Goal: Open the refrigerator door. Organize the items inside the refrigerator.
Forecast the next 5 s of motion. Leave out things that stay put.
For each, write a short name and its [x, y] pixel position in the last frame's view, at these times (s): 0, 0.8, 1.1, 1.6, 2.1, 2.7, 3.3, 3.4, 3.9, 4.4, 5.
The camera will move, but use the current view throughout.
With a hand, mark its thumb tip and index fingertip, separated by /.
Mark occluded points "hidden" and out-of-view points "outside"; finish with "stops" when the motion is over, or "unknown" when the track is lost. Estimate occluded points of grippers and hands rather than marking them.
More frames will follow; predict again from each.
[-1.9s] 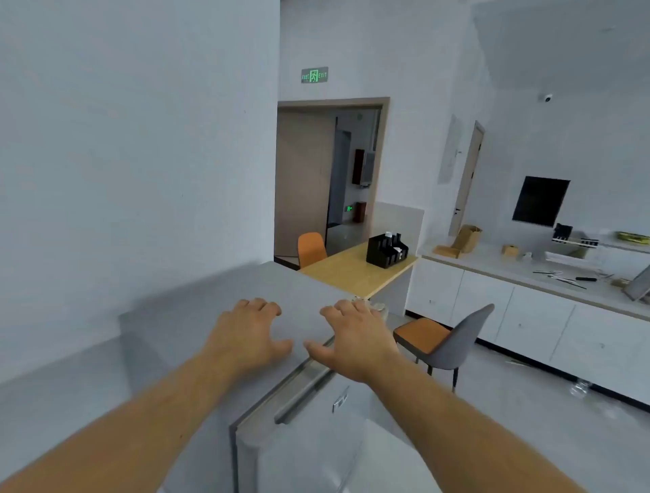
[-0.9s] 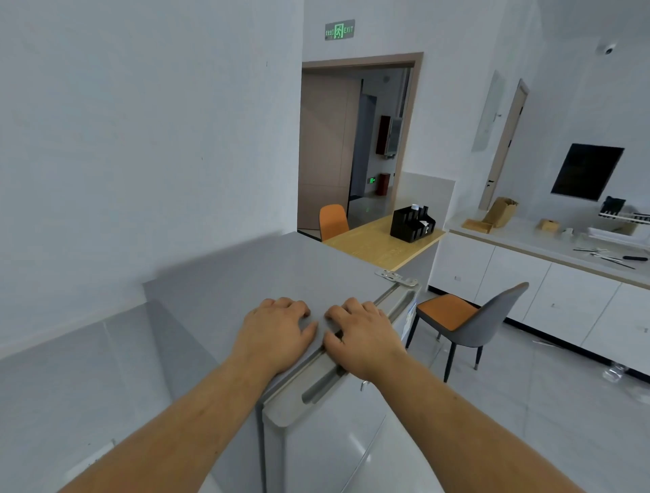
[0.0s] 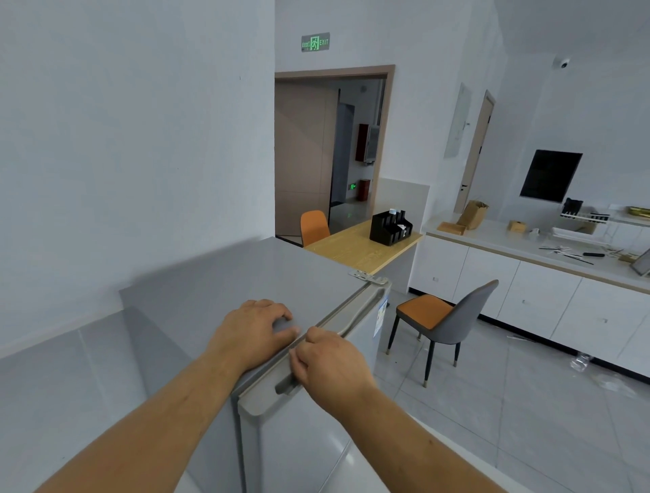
grey mini-fridge door: [313, 412] [329, 418] [343, 423] [404, 433] [440, 429] [455, 426] [461, 420] [463, 420] [465, 421] [378, 351] [378, 351]
left hand: [297, 326]/[288, 317] [298, 327]/[286, 310] [299, 326]/[285, 305] [300, 328]/[292, 317] [297, 337]/[296, 323] [296, 337]/[296, 323] [296, 336]/[294, 321] [296, 336]/[293, 321] [297, 336]/[295, 323] [343, 371]/[339, 344] [349, 420]/[331, 393]
right hand: [294, 346]/[301, 359] [292, 359]/[318, 320] [317, 372]/[332, 336] [408, 391]/[410, 355] [471, 389]/[475, 374] [494, 378]/[498, 361] [516, 373]/[514, 348] [516, 373]/[514, 348] [517, 375]/[515, 351] [478, 393]/[475, 358] [359, 402]/[365, 382]

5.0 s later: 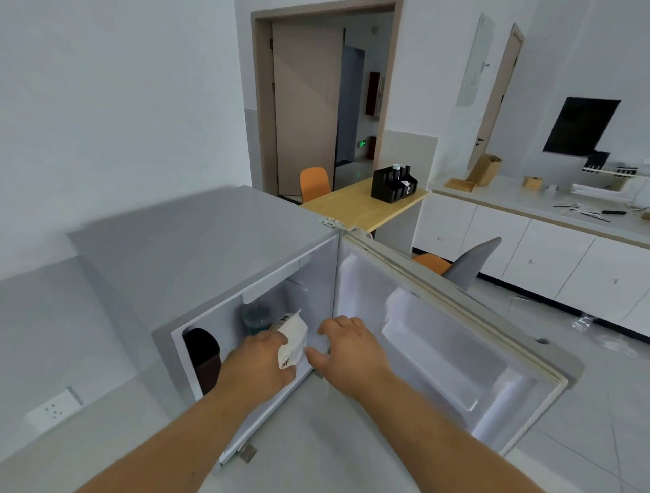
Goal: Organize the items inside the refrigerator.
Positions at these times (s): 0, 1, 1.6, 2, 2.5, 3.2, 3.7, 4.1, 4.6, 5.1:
white bread bag with yellow label: [290, 338] [280, 338] [293, 321] [284, 312] [279, 317] [283, 314] stops
clear plastic cup: [257, 316] [257, 316] [257, 316] [257, 316] [260, 315] [271, 356] [271, 365] hidden hidden hidden
clear plastic cup: hidden [232, 353] [232, 353] [232, 353] [232, 353] [232, 353] [232, 353] [237, 351] [241, 344] [265, 338]
left hand: [297, 364]/[285, 338] [281, 357]/[265, 338] [304, 336]/[296, 334] [301, 328]/[291, 327] [243, 317]/[240, 315] [255, 365]/[255, 360] [260, 370]/[260, 369] [253, 369]/[236, 357] [255, 367]/[247, 351] [259, 366]/[256, 356]
right hand: [305, 346]/[318, 328] [282, 335]/[281, 338] [300, 309]/[299, 310] [295, 302]/[292, 301] [278, 306]/[277, 300] [291, 351]/[284, 348] [290, 358]/[288, 355] [256, 356]/[252, 344] [253, 344]/[247, 342] [261, 353]/[276, 343]

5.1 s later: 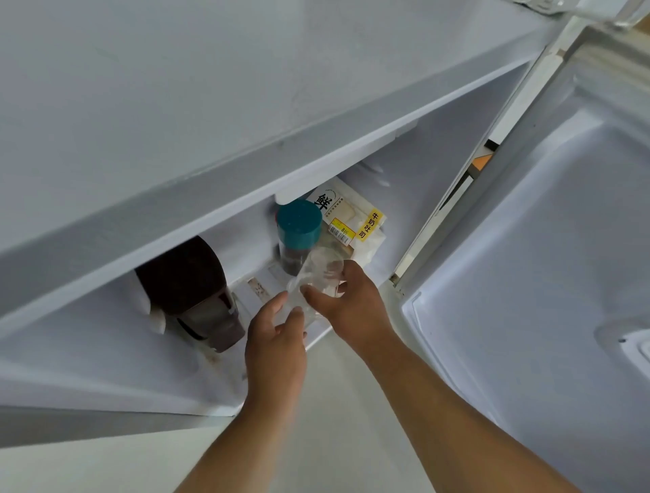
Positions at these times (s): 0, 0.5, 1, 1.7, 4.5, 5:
clear plastic cup: [317, 280] [322, 275] hidden hidden [326, 265] [326, 265]
dark brown lidded container: [184, 280] [184, 280] [182, 280] [220, 259] [276, 272] [276, 272]
dark brown lidded container: [216, 329] [216, 329] [216, 329] [216, 329] [196, 312] [231, 302]
left hand: [296, 307]/[292, 290] [318, 276]/[307, 280] [208, 297]/[251, 297] [238, 278]/[270, 276] unknown
right hand: [301, 285]/[325, 266] [303, 290]/[329, 254] [240, 246]/[257, 269] [242, 236]/[246, 240] [204, 342]/[174, 272] [235, 327]/[209, 275]

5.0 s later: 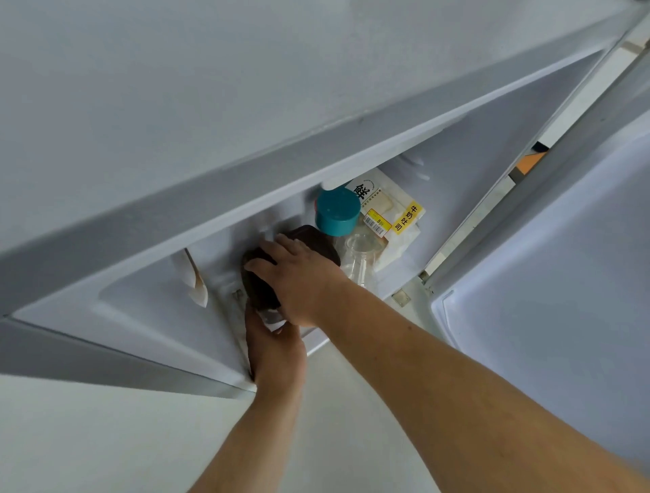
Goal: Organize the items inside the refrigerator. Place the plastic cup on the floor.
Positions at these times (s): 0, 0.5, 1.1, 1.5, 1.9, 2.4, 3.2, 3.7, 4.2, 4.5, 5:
clear plastic cup: [347, 288] [347, 288] [347, 288] [347, 288] [366, 283] [367, 292] [444, 457] outside outside outside outside
clear plastic cup: [360, 255] [365, 251] [363, 255] [388, 282] [419, 318] [434, 338] outside outside hidden outside outside
left hand: [286, 319]/[264, 290] [314, 340]/[298, 328] [330, 342]/[325, 337] [360, 333]/[345, 307] [382, 314]/[364, 257] [365, 316]/[361, 273] [421, 457]/[419, 361] outside outside outside outside/[148, 406]
right hand: [268, 308]/[246, 257] [347, 258]/[385, 255] [341, 263]/[392, 251] [362, 290]/[404, 261] [391, 326]/[434, 300] [407, 349]/[447, 323] [465, 480]/[520, 430] outside outside outside outside/[212, 470]

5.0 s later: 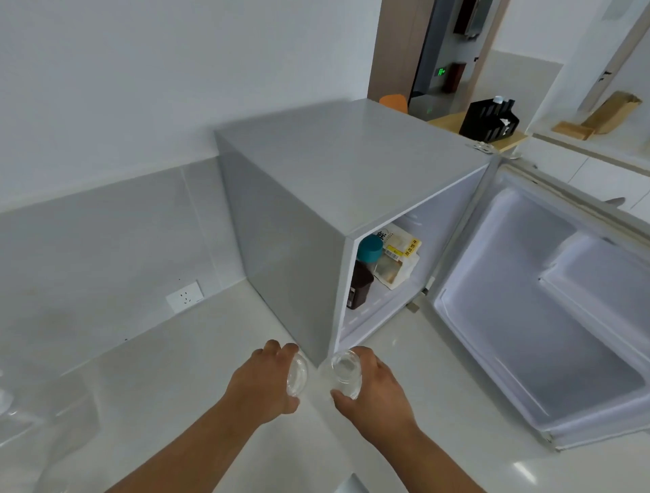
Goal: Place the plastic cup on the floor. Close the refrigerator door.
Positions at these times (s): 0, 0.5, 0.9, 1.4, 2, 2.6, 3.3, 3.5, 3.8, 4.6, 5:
grey mini-fridge door: [554, 305] [554, 305] [554, 305] [554, 305] [554, 305] [554, 305] [554, 305] [554, 305] [519, 312] stops
clear plastic cup: [295, 374] [277, 350] [281, 341] [280, 349] [306, 366] [306, 366] hidden hidden hidden hidden hidden
clear plastic cup: [342, 373] [299, 360] [296, 355] [297, 357] [322, 370] [322, 370] hidden hidden hidden hidden hidden
left hand: [301, 400]/[295, 345] [279, 379]/[282, 336] [279, 371]/[288, 333] [275, 379]/[289, 338] [306, 377]/[300, 355] [452, 341]/[421, 296] [500, 196]/[480, 150] [462, 198]/[446, 161] [435, 197]/[429, 179] [434, 191]/[431, 176] [433, 190]/[429, 176]
right hand: [329, 394]/[346, 357] [300, 395]/[314, 366] [291, 388]/[310, 366] [289, 389]/[308, 365] [344, 380]/[355, 361] [473, 340]/[474, 305] [634, 204]/[649, 161] [641, 227]/outside outside outside outside

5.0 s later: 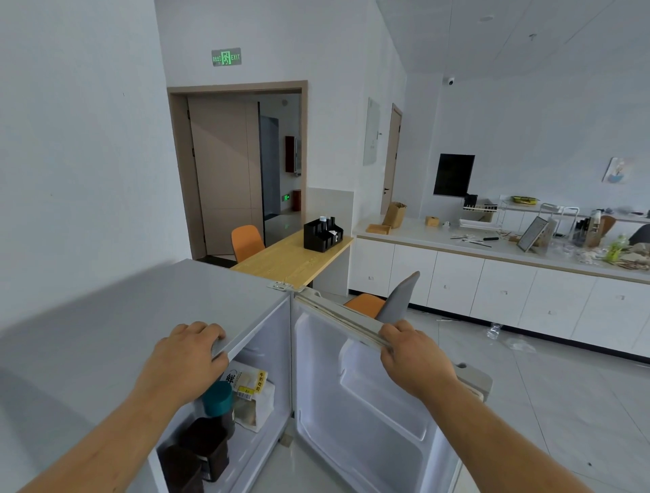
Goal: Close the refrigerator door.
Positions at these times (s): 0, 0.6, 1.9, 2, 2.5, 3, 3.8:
grey mini-fridge door: [376, 401] [365, 409] [321, 418] [312, 418] [286, 420] [265, 426] [250, 428]
right hand: [383, 342]/[380, 336] [371, 349]/[368, 351] [306, 372]/[309, 384] [300, 373]/[302, 383] [266, 376]/[275, 388] [236, 377]/[248, 383] [209, 384]/[222, 367]

